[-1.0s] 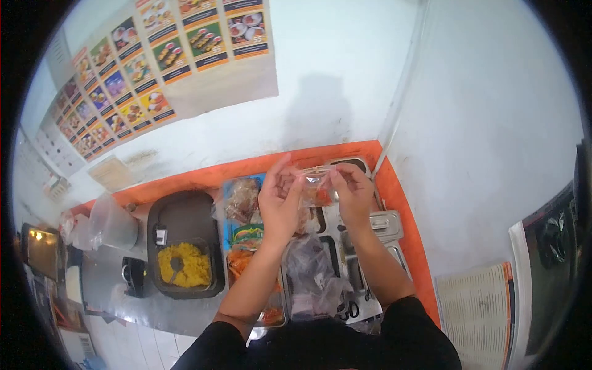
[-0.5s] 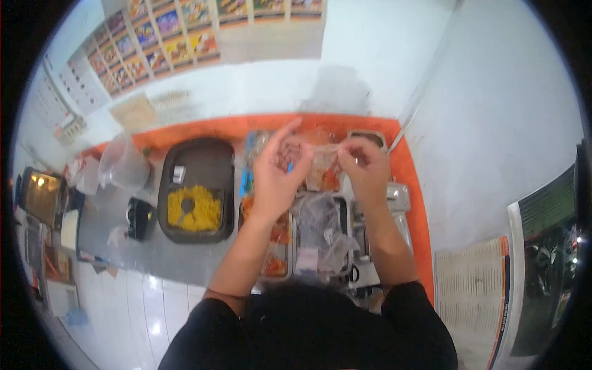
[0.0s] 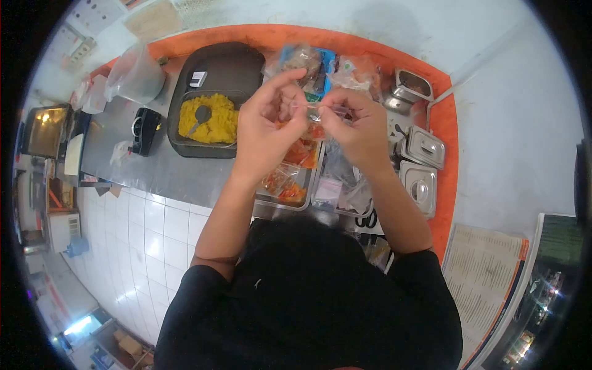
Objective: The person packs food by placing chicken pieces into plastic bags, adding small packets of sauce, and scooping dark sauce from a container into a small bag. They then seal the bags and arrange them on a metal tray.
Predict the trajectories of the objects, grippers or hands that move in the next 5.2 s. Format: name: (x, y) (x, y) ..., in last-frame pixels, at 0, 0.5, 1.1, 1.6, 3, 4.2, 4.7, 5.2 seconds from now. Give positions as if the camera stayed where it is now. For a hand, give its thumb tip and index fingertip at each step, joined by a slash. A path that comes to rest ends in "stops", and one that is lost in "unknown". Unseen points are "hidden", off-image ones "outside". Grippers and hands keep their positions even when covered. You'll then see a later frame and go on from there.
small clear zip bag of food: (314, 123) (277, 173) (277, 175) (269, 179) (277, 179) (277, 179) (282, 180) (269, 184)
pile of orange sauce packets: (302, 152) (302, 152) (302, 152) (302, 152) (286, 132) stops
left hand: (306, 112)/(302, 73) (269, 175)/(269, 155) (271, 172)/(266, 159) (267, 188)/(264, 168) (270, 159)/(270, 155) (270, 144)/(265, 139) (270, 179)/(271, 172) (255, 196)/(256, 187)
right hand: (320, 115)/(322, 110) (284, 170)/(285, 166) (274, 187)/(282, 166) (277, 183)/(280, 170) (293, 160)/(300, 145) (316, 158)/(313, 152) (300, 165)/(300, 155) (281, 188)/(284, 179)

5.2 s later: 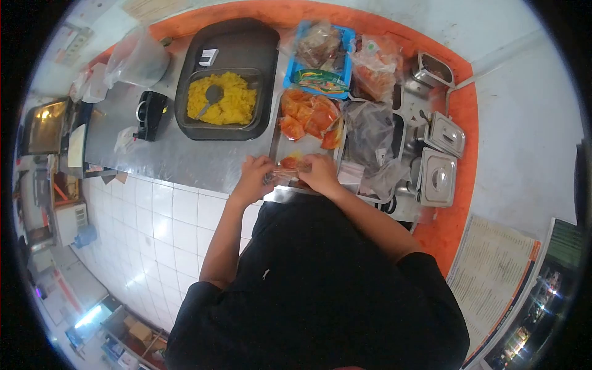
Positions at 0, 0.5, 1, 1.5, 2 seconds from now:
left hand: (273, 181)/(276, 172) (275, 183)/(278, 173) (258, 192)/(255, 180) (257, 251)/(257, 245) (259, 235)/(258, 231)
right hand: (302, 172)/(305, 163) (306, 158)/(301, 149) (310, 169)/(303, 161) (356, 186)/(363, 181) (365, 180)/(369, 169)

